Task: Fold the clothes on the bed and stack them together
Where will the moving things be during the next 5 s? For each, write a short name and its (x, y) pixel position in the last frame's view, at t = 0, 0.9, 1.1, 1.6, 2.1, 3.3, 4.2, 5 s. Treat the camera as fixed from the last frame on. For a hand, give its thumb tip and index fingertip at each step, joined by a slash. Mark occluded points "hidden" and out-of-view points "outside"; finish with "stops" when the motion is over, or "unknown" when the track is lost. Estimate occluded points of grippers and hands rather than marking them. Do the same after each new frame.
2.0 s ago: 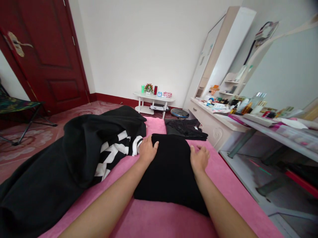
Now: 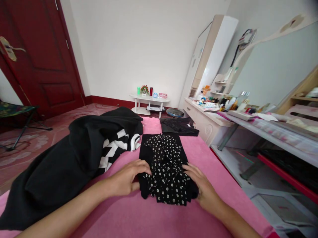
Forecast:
left hand: (142, 183)/(155, 178) (168, 181)/(170, 164) (156, 173)/(158, 162) (144, 160)/(142, 160) (137, 156)/(135, 159) (142, 146)/(146, 146) (153, 147)/(151, 141) (151, 151)/(145, 152)
right hand: (189, 188)/(181, 174) (168, 156)/(167, 148) (169, 156)/(167, 149) (170, 156)/(167, 152) unknown

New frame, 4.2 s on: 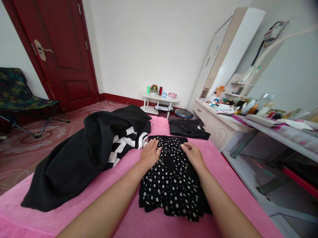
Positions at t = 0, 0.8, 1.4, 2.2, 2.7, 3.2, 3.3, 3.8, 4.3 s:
black top with white polka dots: (172, 173) (171, 172) (181, 178) (192, 151) (181, 122) (183, 119) (185, 120) (185, 124) (186, 124)
left hand: (161, 148)/(159, 141) (158, 151)/(152, 152) (177, 153)/(181, 156) (157, 142)/(160, 142) stops
right hand: (182, 147)/(182, 146) (184, 155)/(186, 155) (177, 151)/(179, 146) (188, 136)/(188, 132) (186, 131)/(182, 119) (187, 120)/(189, 118) (185, 121)/(188, 119) (170, 131)/(170, 120) (171, 124)/(174, 118)

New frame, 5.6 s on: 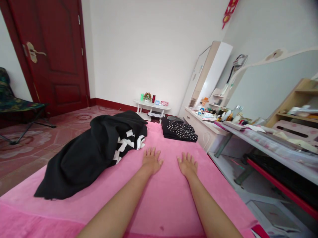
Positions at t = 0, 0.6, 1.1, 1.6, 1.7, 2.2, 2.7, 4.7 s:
black sweater with orange lining: (89, 150) (89, 150) (89, 150) (104, 145) (107, 145) (127, 146) (127, 152) (172, 164)
left hand: (164, 159)/(160, 151) (163, 164)/(159, 155) (126, 139)/(132, 127) (115, 116)/(113, 117) (129, 116)/(127, 117) (158, 185)/(167, 172) (115, 139)/(104, 135) (192, 146)/(190, 144)

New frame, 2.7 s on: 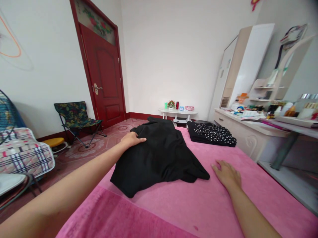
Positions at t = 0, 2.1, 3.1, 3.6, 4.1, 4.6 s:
black sweater with orange lining: (157, 153) (202, 166) (193, 175) (209, 175) (213, 177) (217, 179)
left hand: (146, 140)/(138, 137) (221, 144)/(220, 143) (161, 170)/(165, 168) (171, 175)/(168, 179) (169, 151)/(172, 149) (167, 142)/(169, 139)

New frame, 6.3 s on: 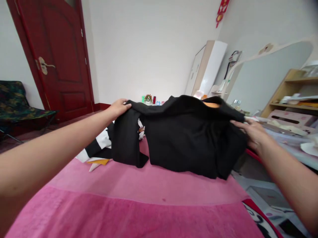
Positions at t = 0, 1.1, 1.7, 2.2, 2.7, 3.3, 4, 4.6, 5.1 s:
black sweater with orange lining: (181, 136) (176, 141) (177, 141) (169, 176) (167, 176) (165, 169) (160, 164) (164, 167) (164, 163)
right hand: (227, 120)/(231, 118) (197, 167)/(200, 159) (199, 158)/(199, 157) (209, 200)/(201, 194) (190, 151)/(190, 149) (187, 142)/(186, 139) (178, 129)/(181, 124) (203, 157)/(208, 155) (218, 130)/(217, 126)

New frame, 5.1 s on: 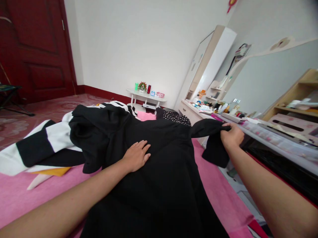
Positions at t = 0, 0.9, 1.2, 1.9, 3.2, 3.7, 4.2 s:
black sweater with orange lining: (154, 169) (153, 180) (153, 179) (154, 178) (157, 196) (155, 200) (154, 204)
right hand: (224, 131)/(223, 125) (198, 163)/(195, 159) unknown

